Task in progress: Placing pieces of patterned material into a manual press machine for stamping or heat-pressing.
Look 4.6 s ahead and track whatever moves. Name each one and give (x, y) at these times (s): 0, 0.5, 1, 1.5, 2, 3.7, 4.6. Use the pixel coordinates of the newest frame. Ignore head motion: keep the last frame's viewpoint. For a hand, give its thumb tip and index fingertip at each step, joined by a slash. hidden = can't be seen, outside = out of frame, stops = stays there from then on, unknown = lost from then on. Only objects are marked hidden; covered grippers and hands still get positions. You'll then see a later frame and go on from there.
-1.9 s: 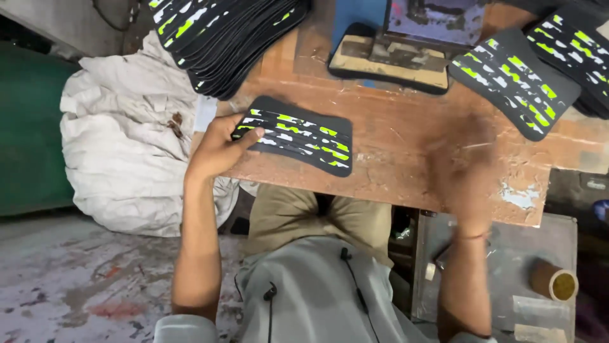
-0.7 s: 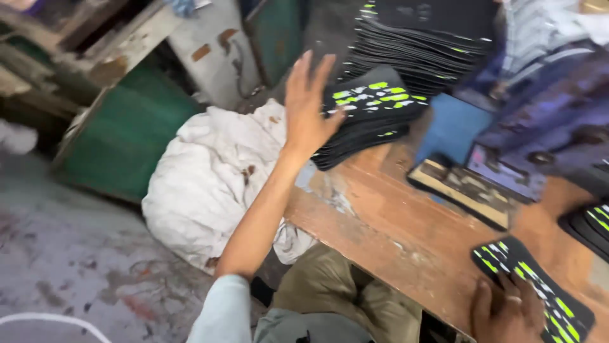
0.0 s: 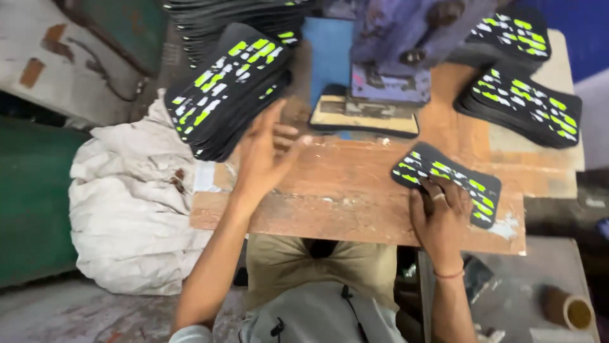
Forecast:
black piece with green and white pattern: (364, 131) (346, 128) (282, 205) (285, 201) (224, 68) (233, 93) (233, 93)
black piece with green and white pattern: (447, 183) (445, 181) (364, 128) (366, 136) (366, 136) (366, 136) (345, 152)
black piece with green and white pattern: (528, 105) (528, 105) (528, 105) (528, 105) (528, 105) (433, 193) (484, 176)
left hand: (301, 129)/(273, 88) (318, 143)/(315, 118) (257, 200)/(257, 196) (256, 200)/(255, 193) (186, 97)/(161, 57) (325, 289)/(312, 234) (297, 171)/(300, 151)
right hand: (416, 190)/(423, 180) (402, 205)/(419, 183) (324, 156)/(339, 118) (332, 182)/(342, 146) (359, 216)/(367, 189) (437, 213)/(442, 196) (494, 212)/(494, 208)

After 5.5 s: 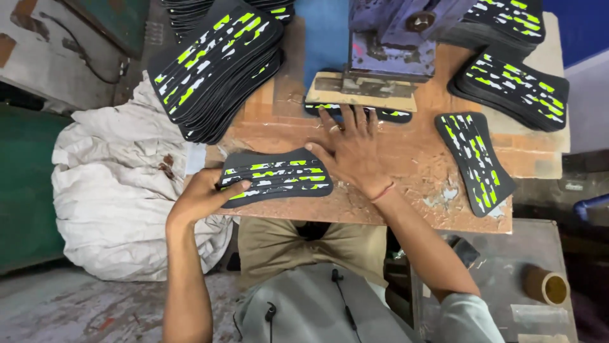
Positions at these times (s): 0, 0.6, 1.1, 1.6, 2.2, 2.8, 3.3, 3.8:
black piece with green and white pattern: (276, 177) (178, 68) hidden hidden hidden (226, 67) hidden hidden
black piece with green and white pattern: (360, 112) (359, 128) (359, 128) (359, 128) (359, 128) (312, 199) (189, 69) (217, 39)
black piece with green and white pattern: (473, 162) (473, 162) (473, 162) (473, 162) (473, 162) (466, 167) (423, 151) (354, 110)
black smartphone: (463, 253) (463, 253) (475, 262) (477, 253) (471, 259) stops
left hand: (246, 185)/(243, 183) (156, 109)/(124, 91) unknown
right hand: (308, 146)/(322, 109) (394, 230)/(402, 215) (452, 259)/(482, 265) (451, 252)/(488, 259) (551, 291)/(560, 291) (441, 177)/(458, 164) (369, 182)/(396, 148) (308, 146)/(318, 110)

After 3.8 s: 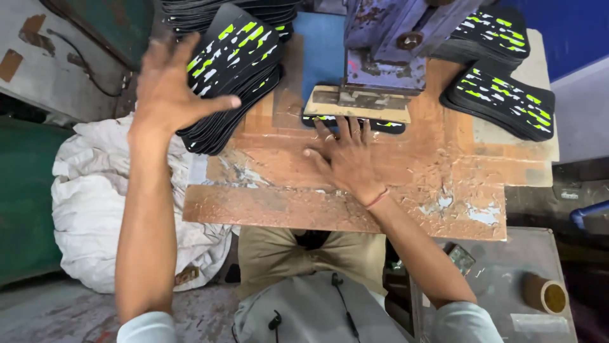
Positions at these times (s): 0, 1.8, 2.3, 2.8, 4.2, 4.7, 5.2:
black piece with green and white pattern: (354, 124) (371, 118) (371, 118) (374, 110) (281, 188) (275, 189) (212, 67)
black piece with green and white pattern: (502, 98) hidden hidden (391, 153) (360, 127) stops
left hand: (227, 101)/(186, 30) (291, 153)/(283, 137) (339, 101)/(315, 72) (340, 116)/(338, 111) (252, 194)/(253, 189) (247, 197)/(249, 188) (186, 85)/(164, 57)

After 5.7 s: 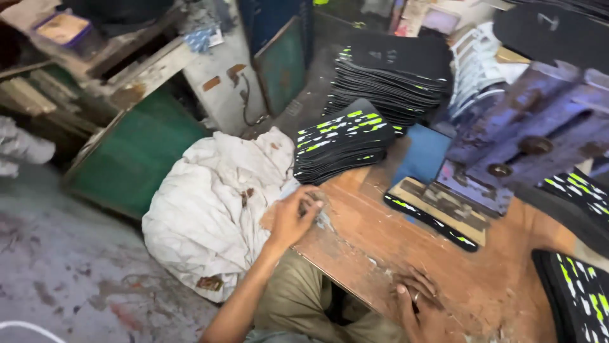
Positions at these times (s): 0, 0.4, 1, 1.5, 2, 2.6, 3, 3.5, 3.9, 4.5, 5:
black piece with green and white pattern: (430, 224) (430, 224) (430, 224) (430, 224) (430, 224) (430, 224) (430, 224) (430, 224) (423, 223) (338, 233) (339, 242)
black piece with green and white pattern: (582, 291) (582, 291) (582, 291) (582, 291) (582, 291) (594, 289) (571, 288) (455, 269) (446, 272) (468, 243) (429, 215)
left hand: (319, 204)/(317, 190) (320, 208)/(314, 195) (323, 209)/(318, 196) (324, 207)/(322, 195) (323, 209)/(321, 198) (330, 211)/(329, 200) (344, 216)/(346, 202) (349, 214)/(351, 197) (388, 206)/(379, 200) (309, 226)/(310, 221) (319, 227)/(317, 225)
right hand: (399, 287)/(396, 282) (414, 290)/(400, 303) (408, 283)/(406, 291) (406, 279)/(407, 294) (404, 277)/(403, 287) (571, 302)/outside (565, 311)/(565, 313) (407, 287)/(423, 277) (403, 287)/(419, 278) (406, 260)/(441, 241) (382, 235)/(404, 213)

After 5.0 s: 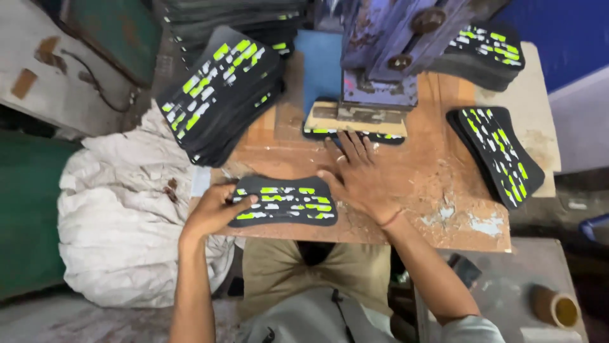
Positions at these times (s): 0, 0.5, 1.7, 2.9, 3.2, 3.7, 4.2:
black piece with green and white pattern: (283, 202) (280, 200) (207, 75) (207, 75) (207, 75) (207, 75) hidden
black piece with green and white pattern: (354, 136) (350, 136) (350, 136) (278, 196) (282, 196) (281, 198) (184, 76)
black piece with green and white pattern: (500, 154) (500, 154) hidden (387, 134) (349, 131) (347, 139) (347, 139)
left hand: (254, 197)/(252, 194) (252, 197)/(253, 190) (275, 163)/(269, 149) (244, 211)/(243, 195) (249, 200)/(251, 197) (249, 205)/(252, 198) (149, 120)/(141, 121)
right hand: (320, 172)/(330, 137) (344, 210)/(351, 182) unknown

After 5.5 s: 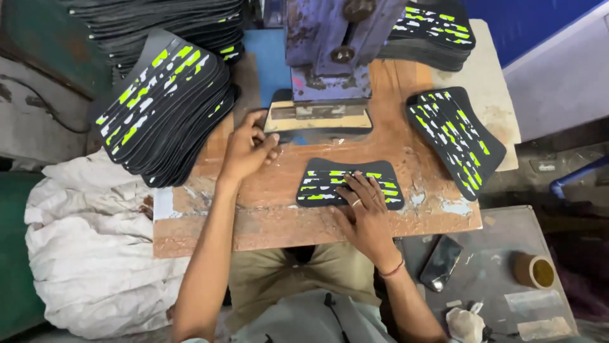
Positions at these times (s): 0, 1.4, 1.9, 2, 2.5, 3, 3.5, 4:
black piece with green and white pattern: (319, 133) (249, 208) (125, 85) (145, 93) stops
black piece with green and white pattern: (349, 184) (305, 133) (305, 133) (305, 133) (305, 133) (311, 133) (258, 188) (255, 205)
black piece with green and white pattern: (457, 140) (457, 140) (437, 116) (443, 114) (349, 185) (350, 185) (377, 160) (312, 134)
left hand: (276, 135)/(267, 113) (220, 213)/(221, 210) (93, 109)/(50, 81) (94, 132)/(35, 111) (243, 189)/(233, 172) (270, 140)/(255, 115) (221, 217)/(221, 193) (231, 213)/(229, 213)
right hand: (333, 210)/(339, 188) (314, 210)/(315, 180) (422, 134)/(442, 118) (431, 134)/(443, 124) (330, 205)/(337, 187) (329, 207)/(336, 190) (335, 203)/(353, 164) (277, 173)/(282, 137)

